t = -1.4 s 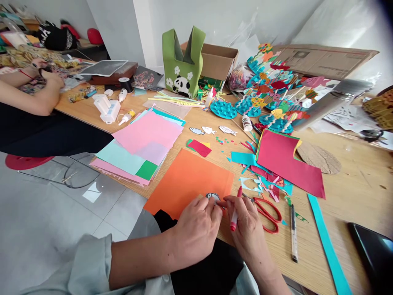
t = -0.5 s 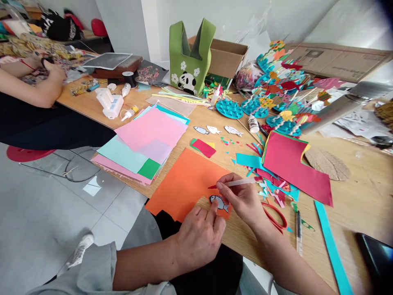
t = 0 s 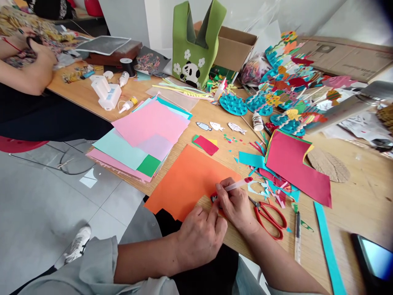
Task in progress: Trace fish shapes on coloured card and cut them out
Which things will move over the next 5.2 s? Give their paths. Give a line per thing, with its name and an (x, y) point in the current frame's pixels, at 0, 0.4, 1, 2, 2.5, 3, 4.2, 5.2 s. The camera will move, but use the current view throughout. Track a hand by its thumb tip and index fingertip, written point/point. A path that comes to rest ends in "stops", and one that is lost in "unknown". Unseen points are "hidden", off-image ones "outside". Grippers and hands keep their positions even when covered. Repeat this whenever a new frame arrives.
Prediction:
red and white pen: (234, 186) (227, 183) (221, 181) (220, 182) (220, 182) (224, 179) stops
right hand: (217, 184)/(219, 194) (213, 184)/(216, 193) (209, 186)/(214, 193) (208, 186)/(213, 192) (208, 185)/(213, 191) stops

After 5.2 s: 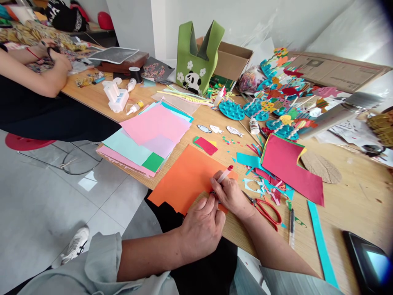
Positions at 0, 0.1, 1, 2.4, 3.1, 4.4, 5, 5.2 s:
red and white pen: (223, 176) (223, 176) (225, 176) (226, 176) (224, 175) (247, 215) (237, 210) (230, 205)
left hand: (218, 220)/(216, 218) (218, 220)/(216, 218) (218, 220)/(216, 217) (217, 221)/(216, 217) (218, 220)/(216, 218) (219, 214)/(222, 210) (205, 202)/(205, 206) (202, 204)/(204, 205)
right hand: (211, 179)/(215, 186) (211, 179)/(214, 186) (213, 178)/(216, 185) (214, 178)/(217, 185) (212, 178)/(215, 185) (235, 202)/(229, 199) (227, 200)/(224, 197) (221, 198)/(220, 193)

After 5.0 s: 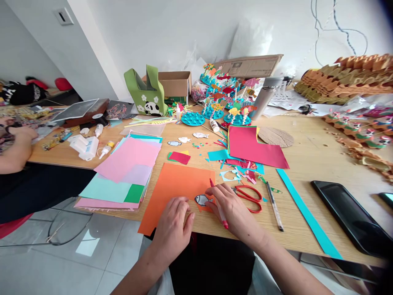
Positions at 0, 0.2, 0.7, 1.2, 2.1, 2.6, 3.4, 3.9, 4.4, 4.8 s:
grey paper fish template: (203, 200) (202, 199) (202, 199) (202, 202) (209, 131) (203, 134) (200, 136) stops
red and white pen: (219, 206) (213, 204) (207, 199) (204, 201) (220, 122) (211, 129) (199, 138) (234, 162) (207, 154) (206, 158)
right hand: (209, 201)/(205, 198) (205, 201)/(202, 196) (207, 199)/(201, 195) (209, 201)/(198, 194) (207, 128)/(211, 124) (199, 127)/(200, 125) (194, 138)/(192, 140) (241, 178)/(225, 172) (212, 159)/(205, 158) (208, 172)/(205, 166)

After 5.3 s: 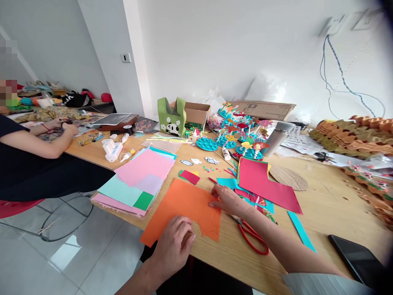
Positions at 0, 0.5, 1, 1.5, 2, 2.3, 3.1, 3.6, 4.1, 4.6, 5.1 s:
orange card sheet: (185, 210) (188, 207) (201, 192) (180, 178) (182, 159) (179, 149) (186, 156) (188, 157) (188, 157) (191, 160) (192, 161)
red-handled scissors: (250, 234) (250, 234) (250, 234) (247, 231) (234, 218) (211, 195) (205, 199) stops
left hand: (190, 234)/(191, 237) (198, 245)/(198, 250) (197, 224)/(203, 217) (175, 184)/(178, 178) (175, 162)/(180, 161) (174, 152)/(179, 152) (180, 158)/(184, 158) (181, 159)/(185, 158) (181, 159)/(185, 159) (185, 160)/(186, 159) (186, 161)/(187, 160)
right hand: (211, 204)/(213, 197) (212, 198)/(219, 196) (240, 206)/(245, 205) (265, 238)/(249, 232) (238, 223)/(232, 223) (201, 196)/(207, 202) (196, 196)/(203, 207) stops

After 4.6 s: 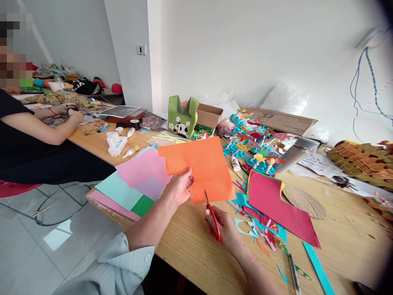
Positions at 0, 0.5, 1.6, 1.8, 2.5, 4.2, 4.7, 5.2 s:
orange card sheet: (200, 168) (200, 169) (203, 172) (204, 173) (202, 172) hidden (204, 174) (205, 175)

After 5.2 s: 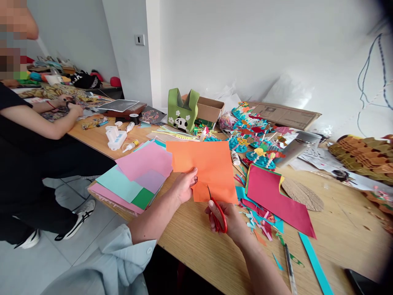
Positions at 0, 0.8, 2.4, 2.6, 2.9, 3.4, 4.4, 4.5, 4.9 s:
orange card sheet: (204, 169) (206, 170) hidden (210, 172) (215, 174) (214, 178) stops
red-handled scissors: (216, 210) (216, 209) (218, 210) (220, 212) (227, 215) (228, 210) stops
right hand: (207, 199)/(207, 215) (207, 199)/(208, 215) (208, 200)/(209, 217) (211, 201)/(211, 220) (213, 203)/(220, 223) (208, 202)/(225, 223) (209, 203)/(229, 220) (209, 203)/(229, 220) (211, 206)/(233, 221)

